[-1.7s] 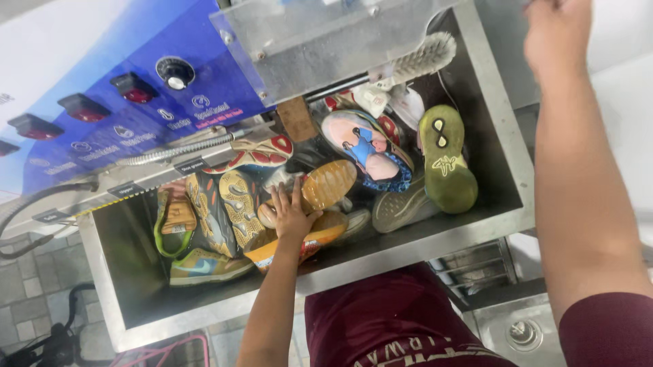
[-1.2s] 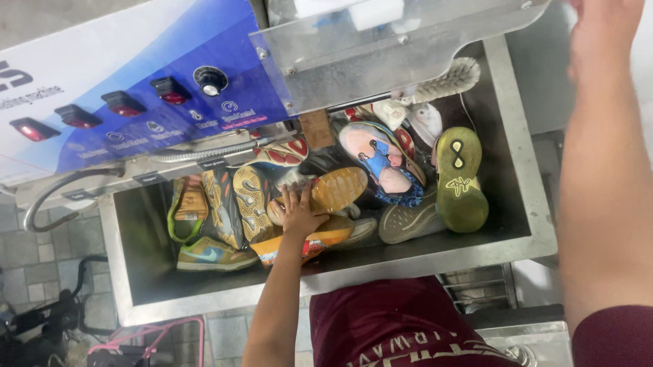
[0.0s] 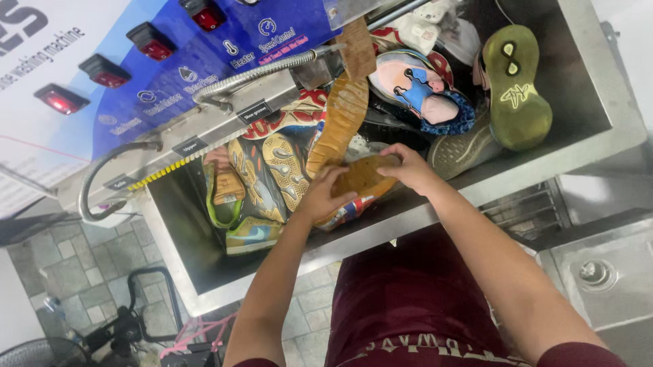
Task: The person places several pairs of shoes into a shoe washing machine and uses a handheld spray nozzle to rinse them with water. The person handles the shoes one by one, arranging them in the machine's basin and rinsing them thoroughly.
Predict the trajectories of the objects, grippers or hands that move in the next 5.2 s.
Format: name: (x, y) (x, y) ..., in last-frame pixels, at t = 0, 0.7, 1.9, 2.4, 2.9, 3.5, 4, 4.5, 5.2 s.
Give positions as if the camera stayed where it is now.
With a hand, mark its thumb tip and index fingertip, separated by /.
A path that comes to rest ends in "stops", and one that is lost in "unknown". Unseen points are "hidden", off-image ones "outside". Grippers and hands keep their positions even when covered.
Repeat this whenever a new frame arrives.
orange patterned sneaker: (337, 124) (337, 124) (341, 118) (346, 122) (369, 119) stops
orange patterned sneaker: (357, 189) (381, 165) (379, 179) (393, 175) (411, 174) stops
left hand: (353, 199)/(346, 169) (378, 187)/(374, 146) (329, 163)/(316, 168) (336, 162)/(315, 132) (353, 158)/(355, 135) (510, 259)/(520, 248) outside outside/(622, 360) outside/(620, 366)
right hand: (380, 171)/(382, 158) (406, 167)/(424, 147) (407, 147)/(420, 141) (419, 148)/(436, 151) (464, 188)/(469, 172) outside outside outside outside

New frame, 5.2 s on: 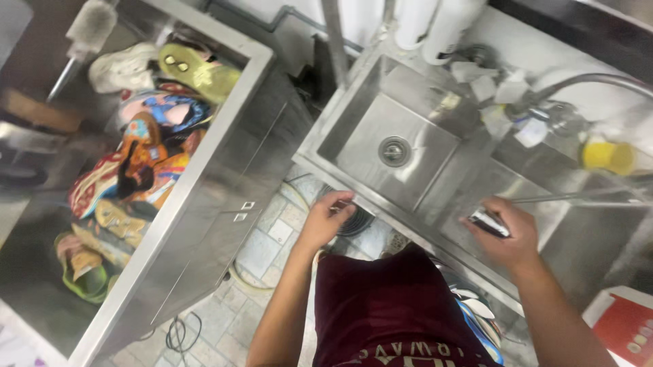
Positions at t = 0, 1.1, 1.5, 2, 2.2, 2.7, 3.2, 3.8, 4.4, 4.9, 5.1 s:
chrome handheld spray nozzle: (489, 222) (395, 165) (401, 165) (407, 157) (410, 157) (414, 154) (422, 143) (433, 142) (421, 141) (418, 142) (434, 141)
left hand: (352, 208)/(352, 196) (267, 131)/(283, 130) (250, 130)/(268, 133) (241, 178)/(253, 179) (241, 199)/(252, 198) (235, 205)/(239, 200) (167, 183)/(173, 179) (158, 152)/(162, 145) (196, 154)/(201, 146) (177, 170)/(184, 167) (131, 164)/(131, 162)
right hand: (460, 219)/(476, 206) (377, 168)/(386, 163) (383, 168)/(391, 165) (385, 162)/(394, 155) (389, 162)/(399, 158) (392, 159)/(400, 159) (403, 153)/(407, 150) (407, 146)/(415, 150) (398, 148)/(405, 147) (401, 151)/(404, 147) (416, 151)/(419, 148)

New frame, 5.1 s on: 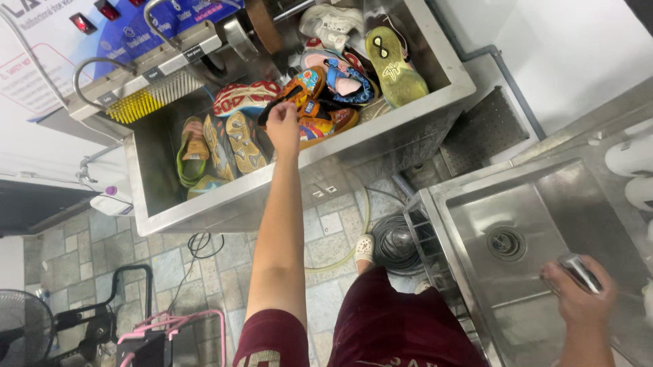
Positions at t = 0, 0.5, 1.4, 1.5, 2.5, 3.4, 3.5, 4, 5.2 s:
brown brush wheel: (263, 25) (258, 12) (261, 26) (263, 25) (260, 18) stops
left hand: (292, 106)/(292, 104) (279, 22)/(251, 27) (275, 63)/(265, 55) (274, 60)/(263, 52) (280, 37)/(260, 38) (273, 30)/(257, 33) (275, 39)/(261, 41) (270, 29)/(258, 32) (263, 45)/(256, 36)
right hand: (551, 268)/(557, 267) (545, 258)/(551, 256) (543, 266)/(547, 263) (542, 266)/(546, 264) (537, 267)/(539, 265) (536, 267)/(535, 264) (536, 268)/(536, 265) (536, 266)/(535, 264) (551, 267)/(548, 269)

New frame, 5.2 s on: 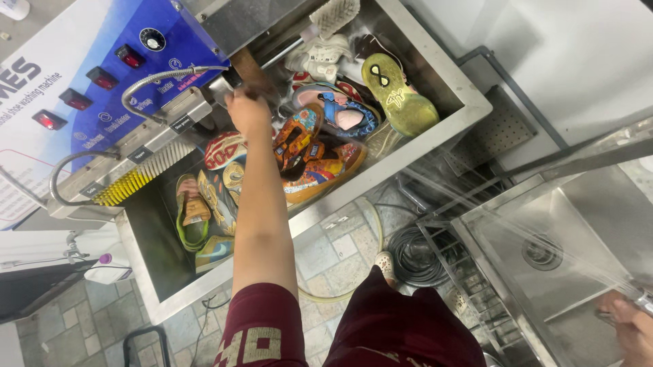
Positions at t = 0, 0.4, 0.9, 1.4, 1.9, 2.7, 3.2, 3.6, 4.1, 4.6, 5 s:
chrome handheld spray nozzle: (641, 298) (630, 308) (636, 297) (636, 304) (647, 304) (619, 333) (619, 333) (618, 328) (619, 328) (614, 322) (614, 320)
left hand: (257, 98)/(247, 88) (280, 111)/(259, 79) (299, 132)/(270, 99) (310, 131)/(290, 117) (429, 232)/(435, 232) (465, 280)/(460, 268) (466, 276)/(460, 262) (461, 277)/(455, 261) (460, 277)/(454, 262) (446, 277)/(442, 265) (423, 279)/(424, 272)
right hand: (615, 296)/(611, 298) (597, 306)/(605, 303) (599, 291)/(607, 292) (593, 284)/(597, 285) (608, 299)/(609, 302) (593, 325)/(598, 330) (596, 327)/(600, 327) (593, 322)/(597, 320) (591, 324)/(593, 323) (586, 322)/(590, 328) (582, 320)/(589, 323)

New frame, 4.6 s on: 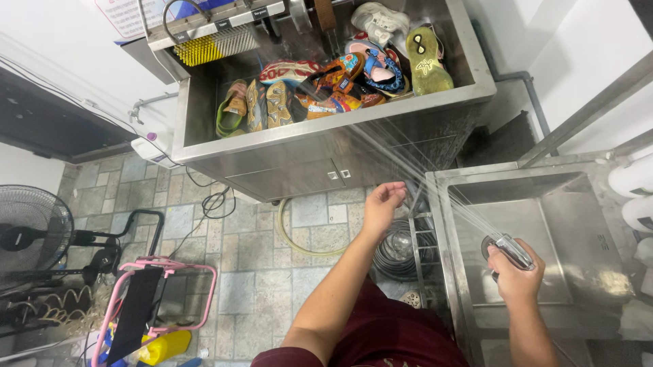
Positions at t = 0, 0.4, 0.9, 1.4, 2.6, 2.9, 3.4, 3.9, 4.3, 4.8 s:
chrome handheld spray nozzle: (514, 252) (515, 251) (513, 251) (514, 251) (542, 244) (530, 241) (526, 245) (517, 244) (536, 248) (530, 244)
left hand: (402, 193)/(403, 186) (385, 201)/(388, 199) (383, 203)/(387, 200) (386, 204)/(389, 201) stops
right hand: (493, 249)/(494, 254) (491, 248)/(495, 250) (490, 248)/(494, 251) (491, 249)/(496, 251) (525, 239)/(527, 244) (514, 236)/(515, 240) (508, 239)/(510, 242) (499, 239)/(505, 241) (516, 242)/(520, 244) (512, 239)/(515, 242)

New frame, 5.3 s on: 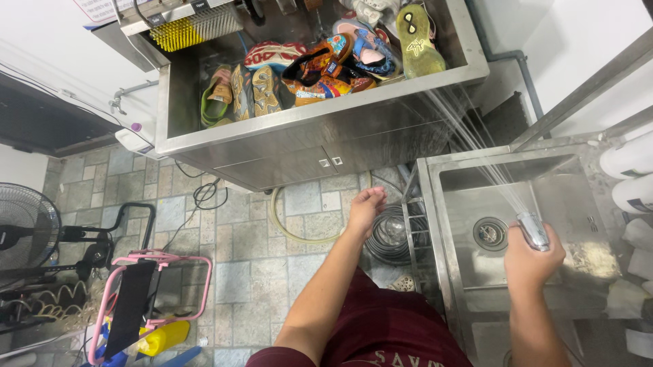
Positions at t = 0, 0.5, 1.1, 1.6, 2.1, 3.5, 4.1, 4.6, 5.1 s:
chrome handheld spray nozzle: (534, 230) (528, 233) (509, 232) (495, 249) (522, 339) outside outside outside outside
left hand: (380, 194)/(382, 190) (379, 194)/(381, 191) (382, 196)/(384, 193) (355, 200)/(358, 197) (332, 205)/(337, 206) (475, 297)/(477, 298) (454, 302)/(461, 298) stops
right hand: (516, 224)/(519, 226) (508, 225)/(511, 229) (494, 225)/(501, 229) (480, 245)/(484, 250) (502, 328)/(516, 341) outside outside outside outside

